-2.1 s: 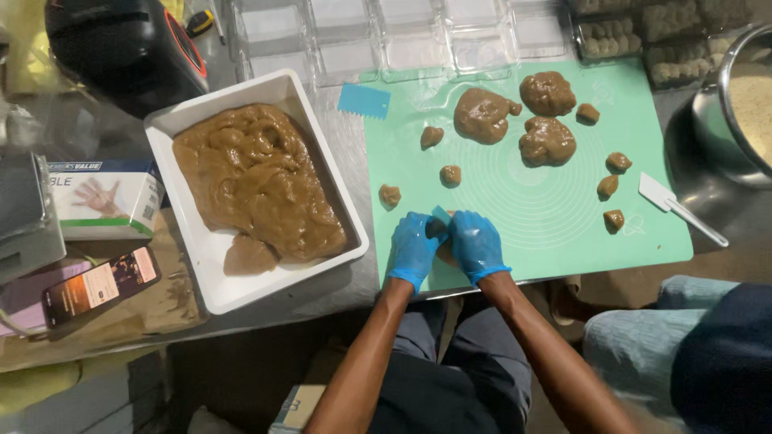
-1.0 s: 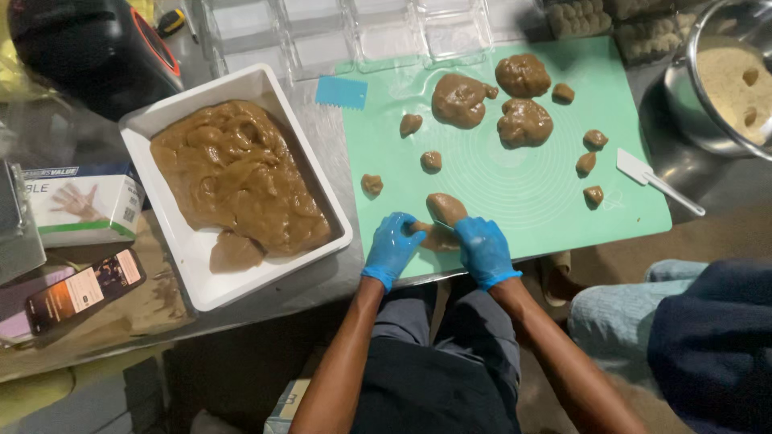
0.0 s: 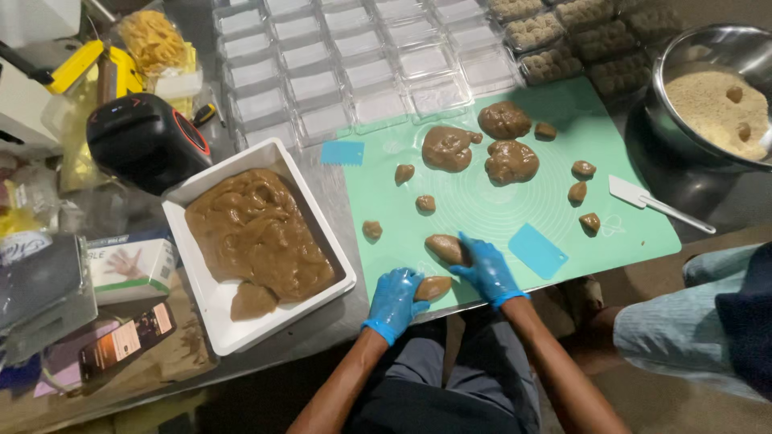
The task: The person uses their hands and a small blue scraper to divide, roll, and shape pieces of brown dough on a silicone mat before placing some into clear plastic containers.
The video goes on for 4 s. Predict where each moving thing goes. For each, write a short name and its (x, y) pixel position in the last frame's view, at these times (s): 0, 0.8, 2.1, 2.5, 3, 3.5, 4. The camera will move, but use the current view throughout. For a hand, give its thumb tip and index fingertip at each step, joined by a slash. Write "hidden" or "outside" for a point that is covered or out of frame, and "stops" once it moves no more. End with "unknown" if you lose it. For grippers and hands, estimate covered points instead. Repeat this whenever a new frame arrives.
elongated brown dough portion: (428, 288) (438, 278) (424, 274) (438, 268) (435, 274) (432, 279) (426, 283)
elongated brown dough portion: (448, 250) (511, 234) stops
small brown dough piece: (372, 229) (372, 229) (372, 229) (372, 229) (372, 229) (372, 229) (397, 228)
left hand: (426, 306)/(422, 280) (415, 292)/(407, 283) (413, 304)/(399, 276) (412, 284)/(408, 258) (433, 258)/(425, 224) (423, 291)/(417, 264) (401, 225)/(392, 228)
right hand: (454, 269)/(461, 237) (467, 263)/(461, 250) (450, 268)/(449, 233) (490, 256)/(481, 234) (426, 224)/(435, 194) (459, 282)/(451, 259) (436, 214)/(433, 204)

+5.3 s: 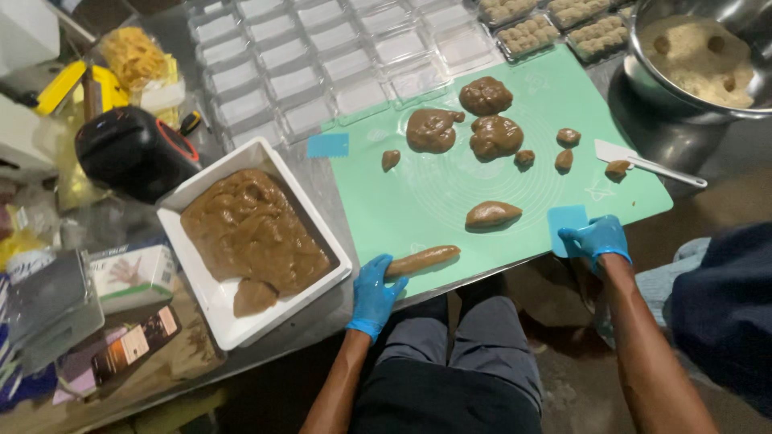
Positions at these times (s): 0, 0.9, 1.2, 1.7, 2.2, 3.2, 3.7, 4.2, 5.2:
blue smooth-edged scraper: (567, 228) (487, 259) (390, 268) (391, 281) (405, 263) (402, 283) (410, 250) (431, 243) (511, 265)
small brown dough piece: hidden hidden hidden hidden (381, 262) (380, 194) stops
small brown dough piece: hidden hidden hidden hidden hidden (379, 262) (387, 217) stops
left hand: (404, 281)/(389, 260) (396, 285)/(389, 269) (394, 284)/(390, 273) (391, 272)/(388, 271) (393, 267)/(388, 253) (391, 259)/(388, 255) (420, 266)/(416, 264) (434, 255)/(428, 244) (428, 265)/(423, 251)
right hand: (561, 236)/(586, 239) (503, 259)/(513, 262) (411, 271)/(421, 272) (415, 295)/(423, 294) (425, 271)/(435, 273) (426, 299)/(434, 299) (434, 268)/(439, 268) (450, 256)/(458, 260) (521, 274)/(527, 283)

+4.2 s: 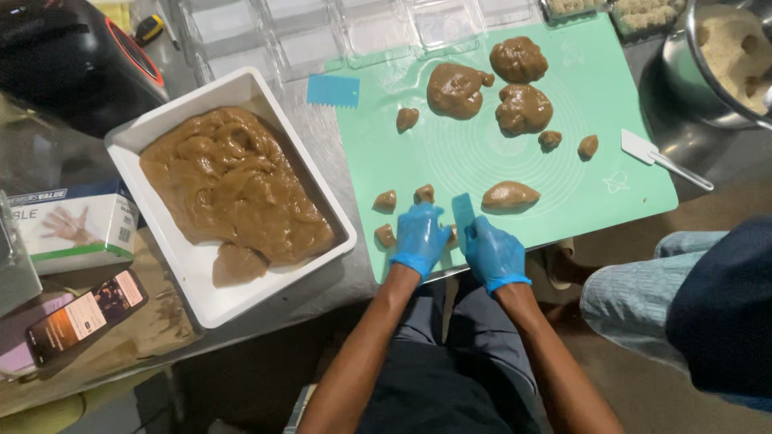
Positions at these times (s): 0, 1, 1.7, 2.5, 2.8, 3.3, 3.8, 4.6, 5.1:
blue smooth-edged scraper: (463, 219) (530, 243) (581, 195) (619, 177) stops
elongated brown dough portion: (510, 195) (510, 195) (510, 195) (523, 205) (501, 183) (496, 198) (493, 212) (516, 206) (509, 195)
left hand: (447, 225)/(441, 212) (445, 239)/(440, 222) (425, 158)/(414, 138) (495, 228)/(493, 206) (470, 189)/(462, 189) (458, 207)/(454, 207) (459, 224)/(456, 223) (480, 212)/(485, 192) (475, 198)/(468, 159)
right hand: (469, 229)/(475, 233) (531, 250)/(532, 258) (575, 205)/(593, 210) (503, 224)/(506, 193) (488, 158)/(493, 128) (494, 172)/(504, 138) (509, 218)/(518, 183) (546, 212)/(550, 191) (481, 174)/(491, 143)

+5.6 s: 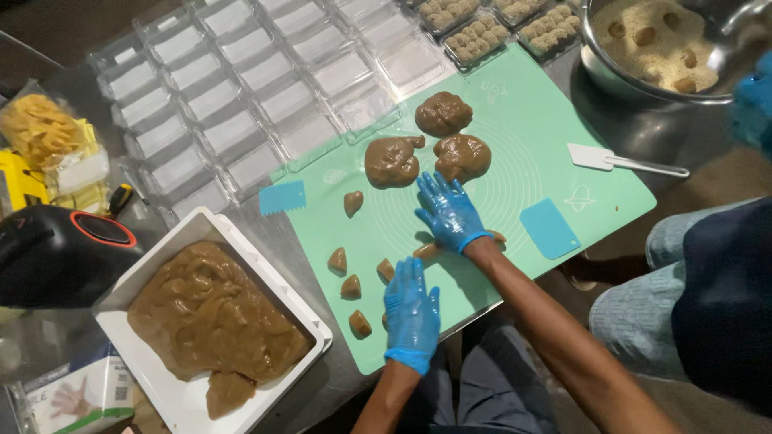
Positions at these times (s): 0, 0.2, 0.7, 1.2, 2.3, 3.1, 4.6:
blue smooth-edged scraper: (550, 229) (550, 229) (550, 229) (550, 229) (550, 229) (545, 241) (441, 260)
elongated brown dough portion: (452, 246) (459, 243) (460, 254) (456, 243) (465, 267) (465, 271) (477, 285)
left hand: (435, 289)/(415, 259) (453, 278)/(440, 246) (469, 289)/(464, 258) (453, 260)/(443, 223) (463, 323)/(448, 285) (435, 294)/(424, 272) (448, 290)/(447, 290)
right hand: (419, 215)/(420, 183) (458, 247)/(460, 211) (480, 290)/(474, 258) (454, 252)/(455, 217) (500, 287)/(494, 254) (542, 240)/(556, 236) (453, 253)/(463, 253)

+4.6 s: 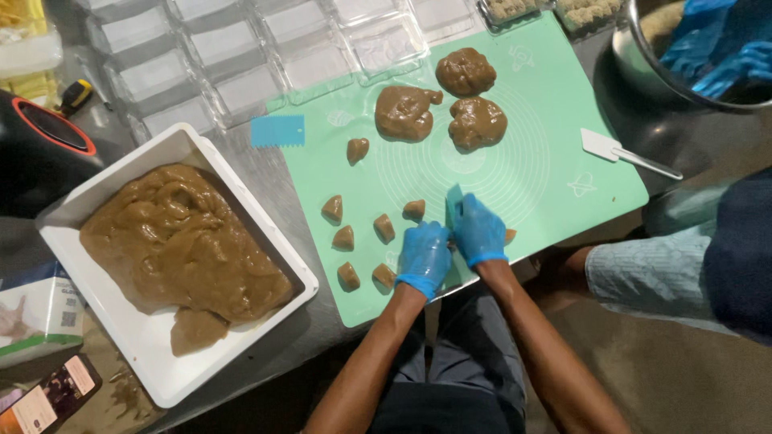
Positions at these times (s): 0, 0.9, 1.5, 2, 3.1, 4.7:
blue smooth-edged scraper: (454, 207) (526, 203) (509, 190) (544, 297) (494, 340) (251, 288)
small brown dough piece: hidden (454, 185) (469, 187) (469, 187) hidden hidden
small brown dough piece: hidden hidden (481, 225) (484, 172) stops
left hand: (447, 241)/(445, 241) (463, 216)/(462, 193) (483, 227)/(479, 225) (468, 244)/(464, 238) (499, 341)/(488, 319) (250, 280)/(258, 283)
right hand: (456, 206)/(464, 207) (526, 201)/(532, 206) (507, 185)/(514, 186) (542, 287)/(536, 292) (490, 303)/(482, 306) (449, 219)/(460, 198)

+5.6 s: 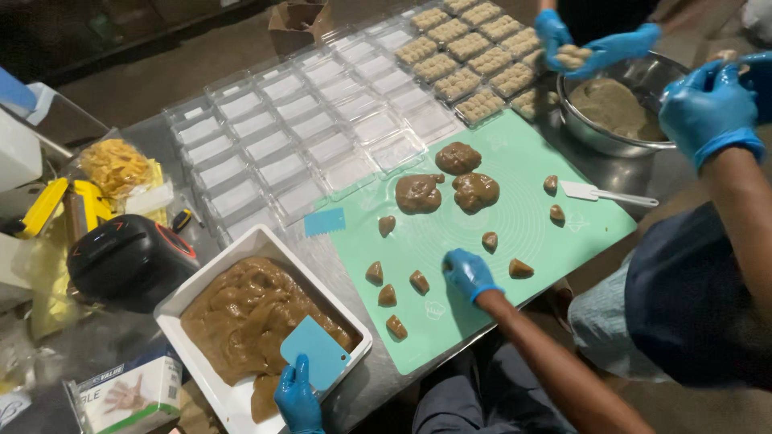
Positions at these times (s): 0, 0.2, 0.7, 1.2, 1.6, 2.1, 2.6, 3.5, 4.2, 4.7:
blue smooth-edged scraper: (315, 351) (314, 353) (314, 350) (316, 350) (316, 351) (311, 353) (318, 351) (317, 363) (477, 286) (504, 307)
small brown dough piece: (374, 272) (374, 272) (374, 272) (374, 272) (374, 272) (374, 272) (374, 272) (384, 276) (468, 244) (468, 244)
small brown dough piece: (387, 295) (387, 295) (387, 295) (387, 295) (387, 295) (416, 285) (545, 246) stops
small brown dough piece: (420, 282) (420, 282) (434, 284) (532, 213) stops
small brown dough piece: (396, 327) (396, 327) (396, 327) (396, 327) (396, 327) (396, 327) (394, 325) (554, 249) stops
small brown dough piece: (449, 263) (510, 216) (539, 194) (539, 194) (539, 194) (539, 194) (539, 194) (539, 194) hidden hidden
large brown dough lump with a knob: (417, 194) (417, 194) (417, 194) (417, 194) (417, 194) (417, 194) (417, 194) (417, 194) (417, 194) (435, 198)
left hand: (303, 360)/(310, 364) (302, 361)/(309, 364) (302, 362)/(307, 361) (304, 359)/(310, 366) (304, 359)/(310, 369) (299, 361)/(306, 371) (304, 360)/(312, 363) (305, 372)/(312, 376) (437, 245)/(426, 256) (438, 202)/(429, 205)
right hand: (451, 266)/(449, 262) (512, 218)/(509, 226) (436, 286)/(435, 280) (507, 262)/(516, 244) (517, 249)/(538, 237) (417, 289)/(423, 283) (413, 330)/(406, 319) (389, 274)/(389, 272) (480, 297)/(479, 297) (509, 312)/(516, 309)

